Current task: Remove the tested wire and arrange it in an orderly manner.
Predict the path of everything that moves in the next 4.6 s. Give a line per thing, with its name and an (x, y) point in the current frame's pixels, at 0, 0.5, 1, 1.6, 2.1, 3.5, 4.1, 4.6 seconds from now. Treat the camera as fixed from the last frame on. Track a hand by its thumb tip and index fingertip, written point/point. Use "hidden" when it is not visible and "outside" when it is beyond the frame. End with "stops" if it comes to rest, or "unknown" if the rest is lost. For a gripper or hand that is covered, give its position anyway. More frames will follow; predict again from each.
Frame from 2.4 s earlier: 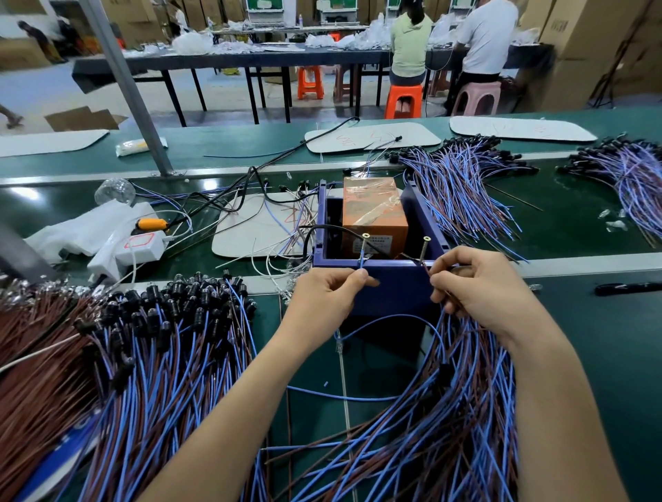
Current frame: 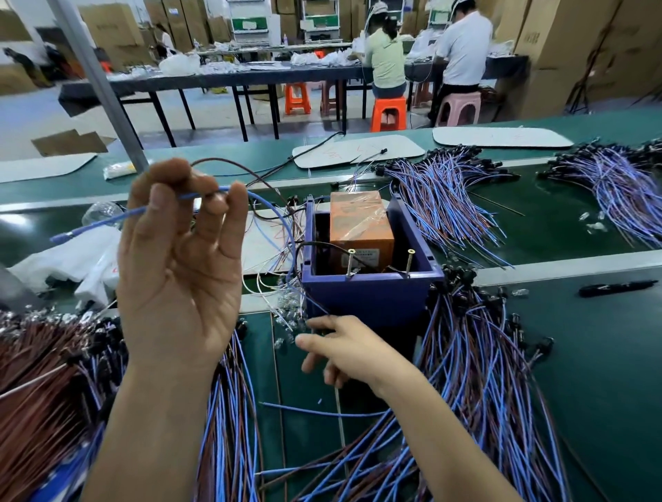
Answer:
blue and brown wire with bulb socket: hidden (298, 289) (459, 350) hidden hidden hidden hidden hidden
blue and brown wire with bulb socket: hidden hidden hidden hidden hidden (407, 278) (396, 353) (326, 401)
right hand: (296, 335)/(305, 319) (388, 295)/(385, 300) (467, 303)/(469, 319) (463, 288)/(458, 291) (449, 269)/(443, 272) (390, 232)/(369, 261) (347, 265)/(349, 304) (346, 290)/(339, 284)

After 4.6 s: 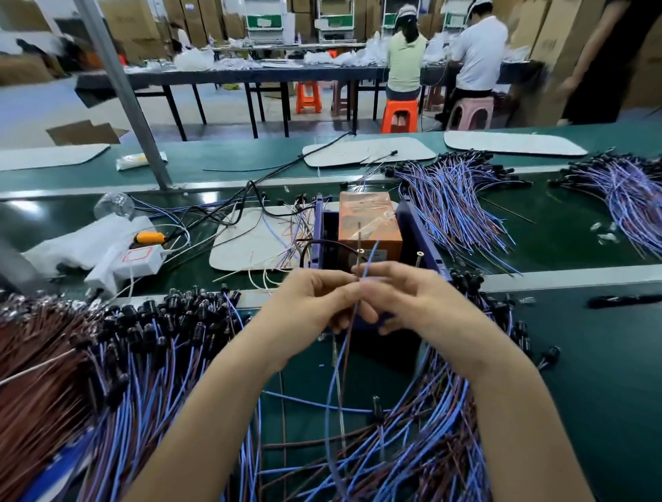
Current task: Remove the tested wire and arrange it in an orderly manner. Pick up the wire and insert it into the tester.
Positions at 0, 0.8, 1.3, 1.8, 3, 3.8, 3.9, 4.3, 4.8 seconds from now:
blue and brown wire with bulb socket: (330, 398) (341, 407) (362, 409) (362, 411) (399, 416) (404, 418) (405, 418) (409, 419) (422, 414)
left hand: (362, 285)/(378, 299) (367, 308)/(376, 311) (359, 310)/(371, 326) (351, 310)/(365, 329) (359, 310)/(368, 326) (357, 310)/(368, 326) (357, 309)/(369, 327) (357, 311)/(369, 328) (355, 290)/(370, 297)
right hand: (353, 289)/(346, 283) (366, 287)/(364, 298) (372, 287)/(368, 300) (356, 282)/(356, 293) (411, 289)/(412, 305) (411, 293)/(411, 308) (411, 293)/(410, 307) stops

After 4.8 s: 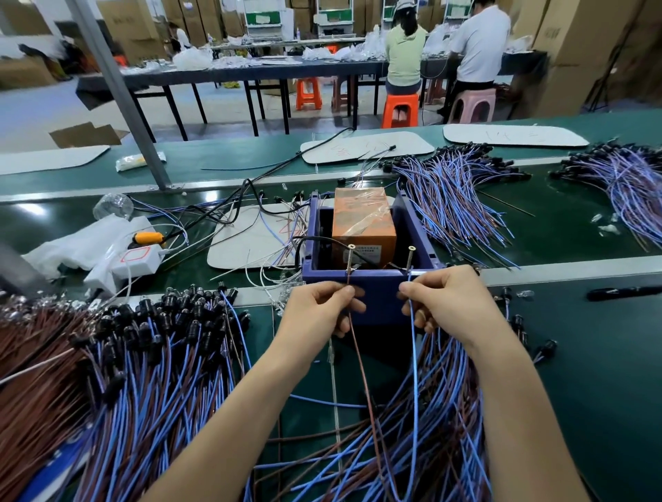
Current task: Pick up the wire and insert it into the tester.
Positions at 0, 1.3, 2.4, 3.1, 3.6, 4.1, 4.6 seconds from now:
blue and brown wire with bulb socket: (416, 409) (428, 399) (443, 402) (430, 413) (302, 473) (302, 498) hidden
left hand: (348, 286)/(363, 293) (348, 268)/(365, 288) (345, 272)/(359, 296) (370, 314)/(391, 321) (338, 352)/(361, 345) outside/(271, 445) (225, 349)/(248, 335)
right hand: (402, 285)/(400, 300) (402, 281)/(398, 295) (399, 285)/(394, 294) (405, 287)/(399, 300) (354, 310)/(348, 313) (398, 338)/(400, 333) (406, 286)/(402, 275)

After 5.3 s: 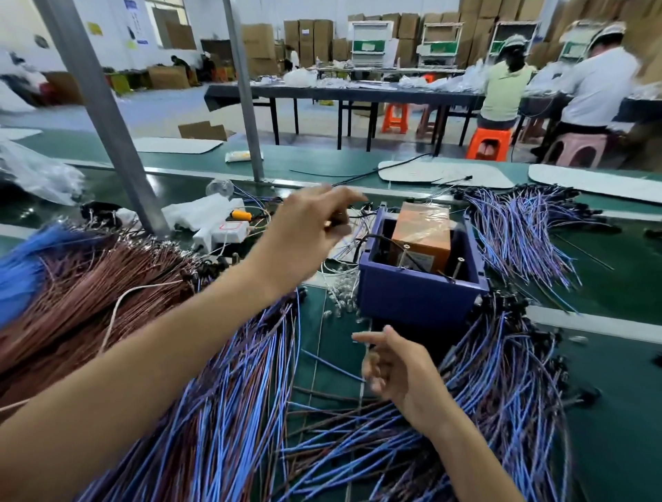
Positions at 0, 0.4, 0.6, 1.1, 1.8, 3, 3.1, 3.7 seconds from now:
blue and brown wire with bulb socket: (293, 300) (394, 328) (374, 324) (373, 299) (349, 335) (371, 326) (371, 328) (372, 345)
left hand: (346, 227)/(360, 197) (431, 434)/(422, 439) (358, 314)/(370, 301) (376, 214)/(387, 211) (416, 291)/(422, 293) (397, 278)/(398, 295) stops
right hand: (386, 324)/(352, 335) (406, 345)/(387, 326) (373, 349)/(372, 336) (378, 353)/(383, 347) (422, 264)/(419, 269) (483, 272)/(475, 284) (493, 266)/(476, 289) (448, 291)/(438, 316)

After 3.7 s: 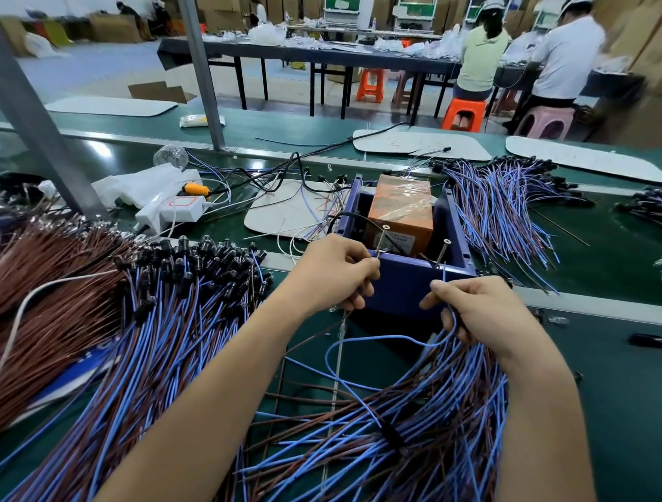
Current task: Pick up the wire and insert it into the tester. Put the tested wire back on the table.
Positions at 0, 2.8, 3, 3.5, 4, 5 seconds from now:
blue and brown wire with bulb socket: hidden hidden hidden (257, 332) (332, 280) (382, 241)
left hand: (372, 261)/(375, 280) (353, 236)/(346, 255) (272, 277)/(268, 266) (298, 253)/(304, 252) (388, 241)/(397, 249) (332, 178)/(352, 177)
right hand: (431, 278)/(420, 307) (513, 351)/(486, 327) (501, 334)/(482, 315) (418, 291)/(400, 295) (435, 251)/(424, 260) (426, 294)/(433, 307)

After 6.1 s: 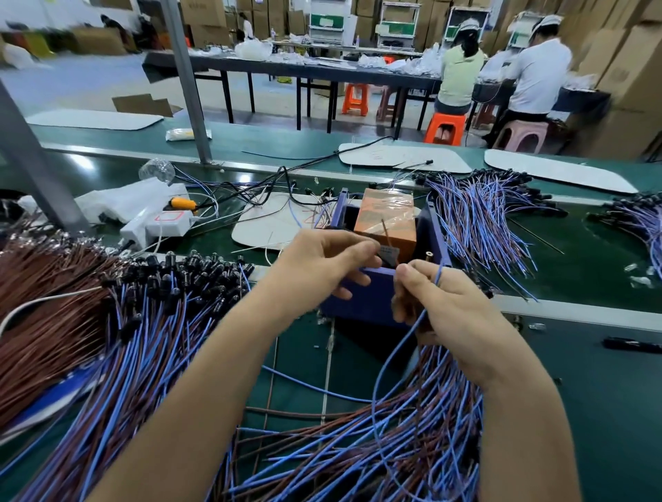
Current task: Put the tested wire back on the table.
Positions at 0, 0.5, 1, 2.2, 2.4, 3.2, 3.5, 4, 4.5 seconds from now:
blue and brown wire with bulb socket: (376, 388) (414, 406) (417, 408) (387, 406) (383, 396) (334, 240) (387, 354) (387, 366) (387, 366)
left hand: (368, 244)/(381, 251) (356, 278)/(363, 298) (359, 276)/(367, 292) (413, 306)/(422, 309) (405, 288)/(406, 298) (234, 173)/(242, 176) (260, 202)/(274, 235) (257, 281)/(256, 275) (258, 270)/(256, 261)
right hand: (398, 264)/(401, 298) (432, 270)/(436, 298) (431, 289)/(419, 321) (423, 241)/(395, 235) (400, 255)/(374, 238) (458, 333)/(448, 327) (500, 321)/(470, 300) (492, 300)/(477, 285) (471, 295)/(455, 284)

